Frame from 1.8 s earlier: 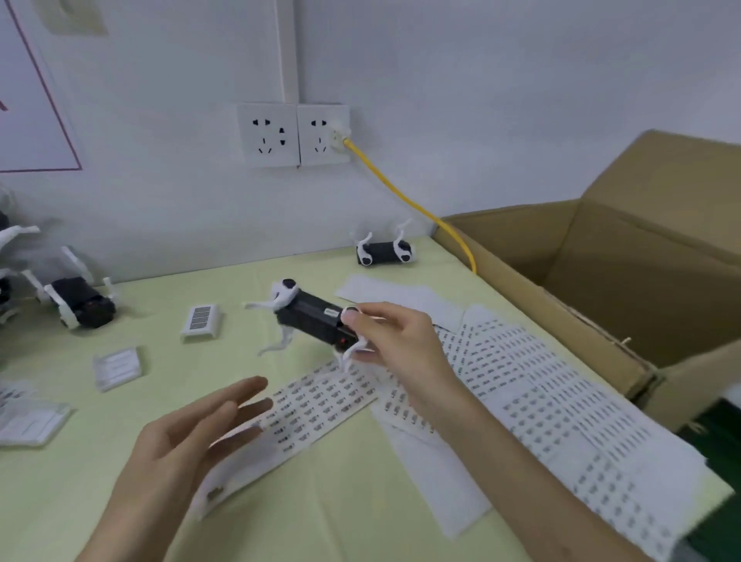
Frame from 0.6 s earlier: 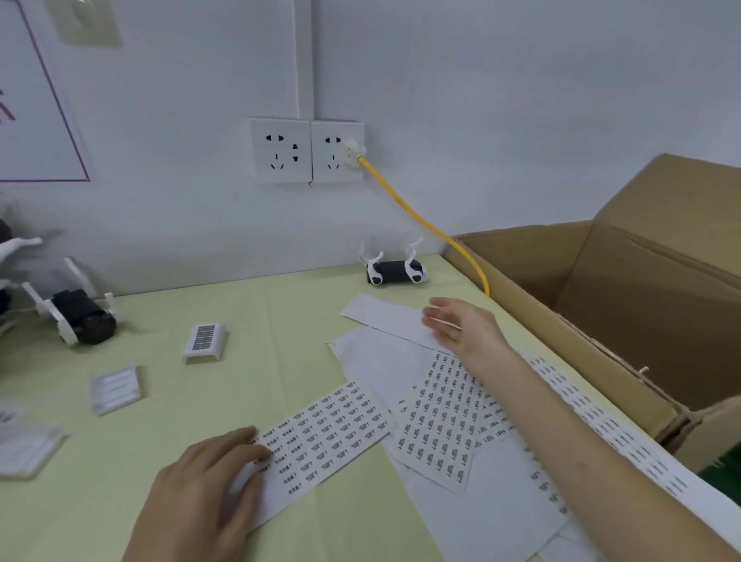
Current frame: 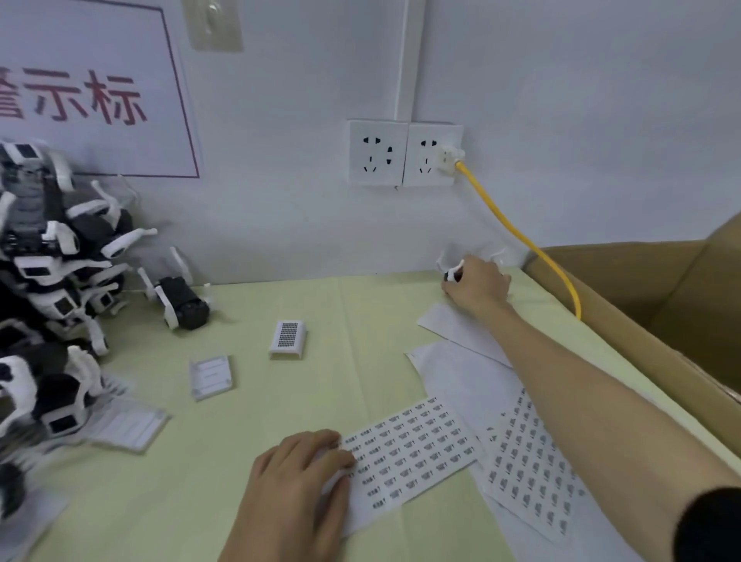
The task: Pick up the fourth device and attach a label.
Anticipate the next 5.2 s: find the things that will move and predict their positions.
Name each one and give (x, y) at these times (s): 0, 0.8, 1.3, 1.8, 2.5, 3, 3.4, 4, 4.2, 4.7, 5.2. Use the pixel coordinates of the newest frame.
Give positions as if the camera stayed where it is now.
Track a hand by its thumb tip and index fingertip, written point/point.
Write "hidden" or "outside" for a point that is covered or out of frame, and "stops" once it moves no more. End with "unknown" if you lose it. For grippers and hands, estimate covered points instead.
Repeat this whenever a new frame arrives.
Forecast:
black and white robot dog: (461, 272) (336, 424) (355, 448) (385, 483) (392, 501) (368, 470) (346, 447) (425, 363) (356, 406) (226, 451) (281, 476)
white label sheet: (396, 461) (396, 461) (396, 461) (396, 461) (396, 461) (396, 461) (396, 461) (396, 461) (396, 461) (396, 461) (370, 480)
left hand: (347, 484)/(355, 478) (335, 471)/(296, 392) (347, 489)/(322, 400) (370, 528)/(366, 430) (374, 538)/(378, 438) (357, 511)/(340, 410) (317, 449)/(327, 412) (323, 447)/(295, 386) (367, 479)/(363, 408) (302, 428)/(307, 404) (342, 473)/(332, 452)
right hand: (451, 280)/(458, 278) (400, 396)/(356, 415) (384, 429)/(380, 386) (371, 487)/(384, 438) (380, 464)/(399, 459) (405, 440)/(383, 413) (362, 480)/(364, 408) (463, 383)/(430, 369) (373, 443)/(379, 402) (381, 454)/(412, 387) (384, 452)/(422, 383)

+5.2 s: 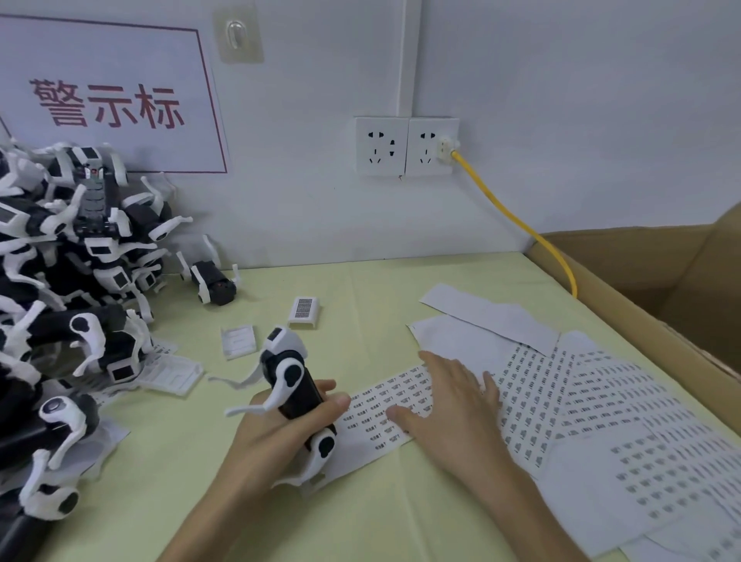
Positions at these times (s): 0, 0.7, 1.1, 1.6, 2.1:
black and white robot dog: (296, 394) (300, 405) (298, 409) (308, 414) (314, 419)
white label sheet: (373, 423) (382, 334) (354, 350) (354, 358) (366, 346)
left hand: (346, 401)/(339, 392) (313, 363)/(350, 367) (334, 388)/(357, 352) (336, 427)/(369, 386) (352, 414)/(367, 373)
right hand: (385, 400)/(420, 346) (426, 340)/(419, 327) (391, 359)/(423, 331) (388, 374)/(378, 352) (388, 364)/(386, 347)

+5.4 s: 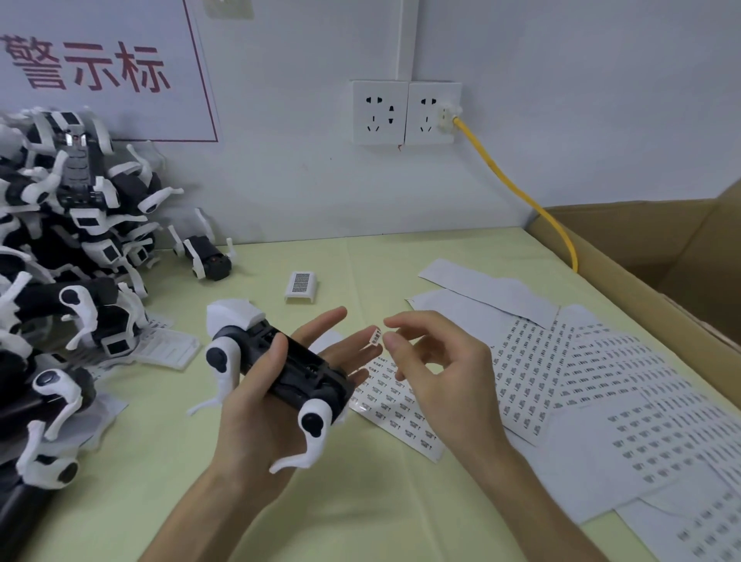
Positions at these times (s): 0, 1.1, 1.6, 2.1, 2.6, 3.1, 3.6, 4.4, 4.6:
black and white robot dog: (282, 369) (296, 364) (317, 351) (293, 340) (298, 341) (297, 342) (294, 342) stops
small white label sticker: (384, 328) (356, 325) (387, 297) (336, 346) (326, 348) (324, 348) (320, 346) hidden hidden
left hand: (295, 336)/(338, 316) (274, 321)/(321, 350) (331, 353)/(358, 339) (325, 346)/(340, 338) (329, 353)/(329, 333) (326, 354)/(310, 327) (325, 352)/(313, 328) (329, 347)/(314, 332) (326, 351)/(316, 336)
right hand: (386, 335)/(385, 326) (336, 391)/(356, 326) (370, 355)/(389, 303) (370, 356)/(343, 356) (362, 366)/(329, 355) (356, 373)/(326, 359) (351, 377)/(323, 354) stops

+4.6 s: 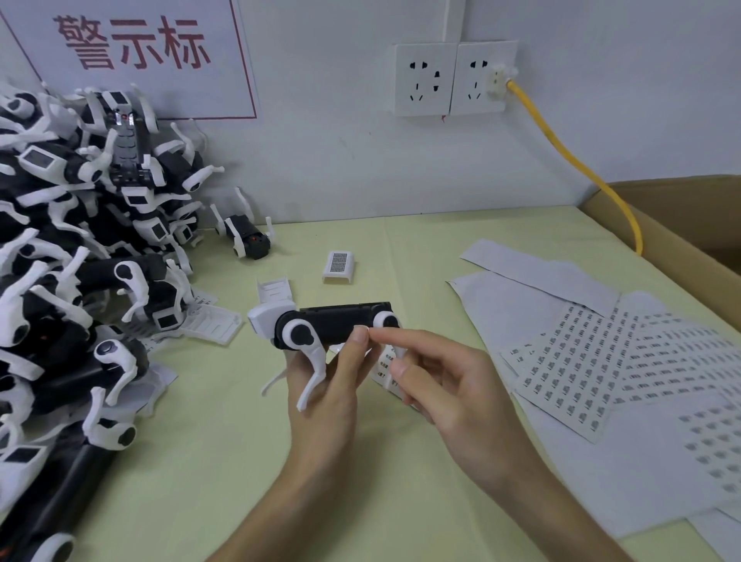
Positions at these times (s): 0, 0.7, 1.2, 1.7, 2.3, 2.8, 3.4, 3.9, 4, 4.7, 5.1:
black and white robot dog: (332, 324) (315, 327) (354, 334) (348, 334) (337, 333) (342, 330) (348, 330) (328, 332) (323, 334) (598, 241) outside
small white label sticker: hidden hidden hidden hidden hidden (365, 338) (373, 340) (354, 343) (346, 344) hidden hidden
left hand: (370, 332)/(358, 316) (346, 326)/(341, 316) (386, 342)/(383, 324) (373, 335)/(395, 331) (361, 337)/(376, 335) (348, 331)/(382, 335) (377, 345)/(387, 328) (355, 354)/(359, 332) (342, 353)/(353, 338) (414, 393)/(423, 372) (417, 392)/(425, 363)
right hand: (392, 361)/(363, 334) (426, 346)/(402, 316) (396, 360)/(391, 307) (396, 362)/(388, 304) (380, 372)/(378, 311) (384, 364)/(382, 307) (396, 357)/(387, 302) (373, 377)/(368, 314) (362, 386)/(362, 318) (627, 259)/(591, 258) outside

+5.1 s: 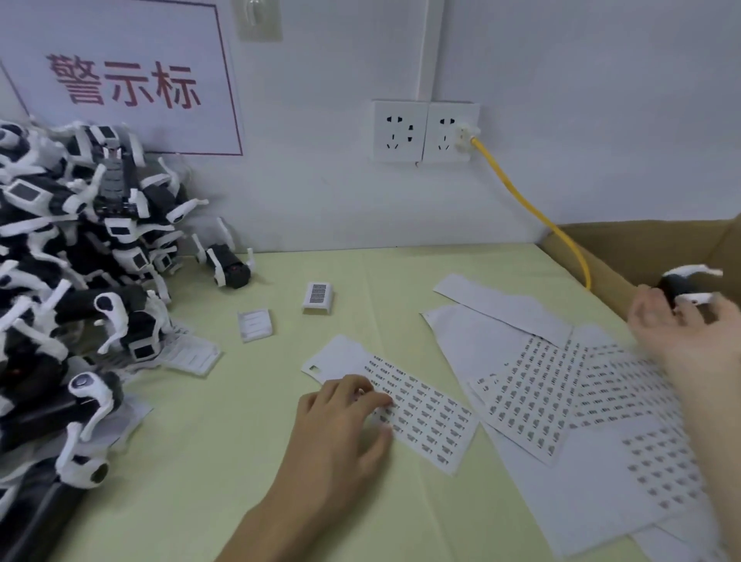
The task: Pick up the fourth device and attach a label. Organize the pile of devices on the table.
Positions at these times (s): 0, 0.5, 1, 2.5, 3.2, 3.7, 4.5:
pile of robot dogs: (75, 284) (75, 284) (75, 284) outside outside outside outside
left hand: (390, 422)/(398, 393) (276, 305)/(251, 261) (65, 173)/(0, 177) (179, 216)/(120, 197) (257, 262)/(225, 216) (171, 263)/(129, 223) (304, 241)/(303, 221)
right hand: (704, 297)/(671, 291) (386, 374)/(367, 368) (375, 394)/(361, 395) (387, 391)/(371, 400) (388, 398)/(370, 404) (395, 392)/(376, 402) (390, 392)/(373, 398)

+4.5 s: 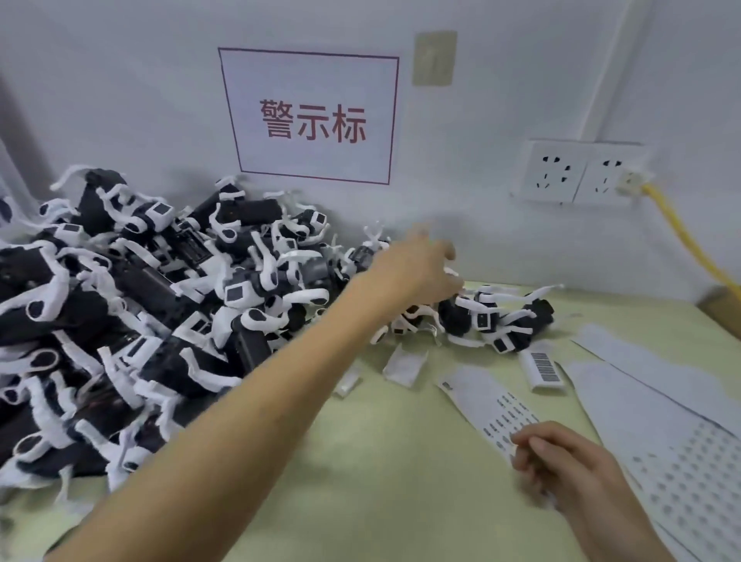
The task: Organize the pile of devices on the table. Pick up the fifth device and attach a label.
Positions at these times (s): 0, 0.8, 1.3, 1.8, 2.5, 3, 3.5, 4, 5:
pile of robot dogs: (174, 313) (197, 316) (214, 318) (222, 310) (222, 313) (221, 314) (255, 324) stops
black and white robot dog: hidden hidden (416, 377) (439, 369) (461, 288) stops
black and white robot dog: hidden hidden hidden (371, 304) (371, 304) (389, 316) (544, 356) (508, 397) (513, 401)
left hand: (457, 275)/(453, 254) (368, 295)/(367, 300) (374, 299)/(367, 276) (340, 369)/(330, 330) (349, 330)/(336, 280) (351, 352)/(343, 310) (476, 377)/(473, 391) (514, 398)/(526, 400) (493, 394)/(526, 390)
right hand: (528, 447)/(513, 449) (326, 458)/(379, 337) (429, 361)/(414, 317) (442, 364)/(429, 350) (387, 369)/(389, 316) (383, 337)/(386, 296) (574, 373)/(568, 372) (531, 450)/(537, 402) (551, 453)/(555, 408)

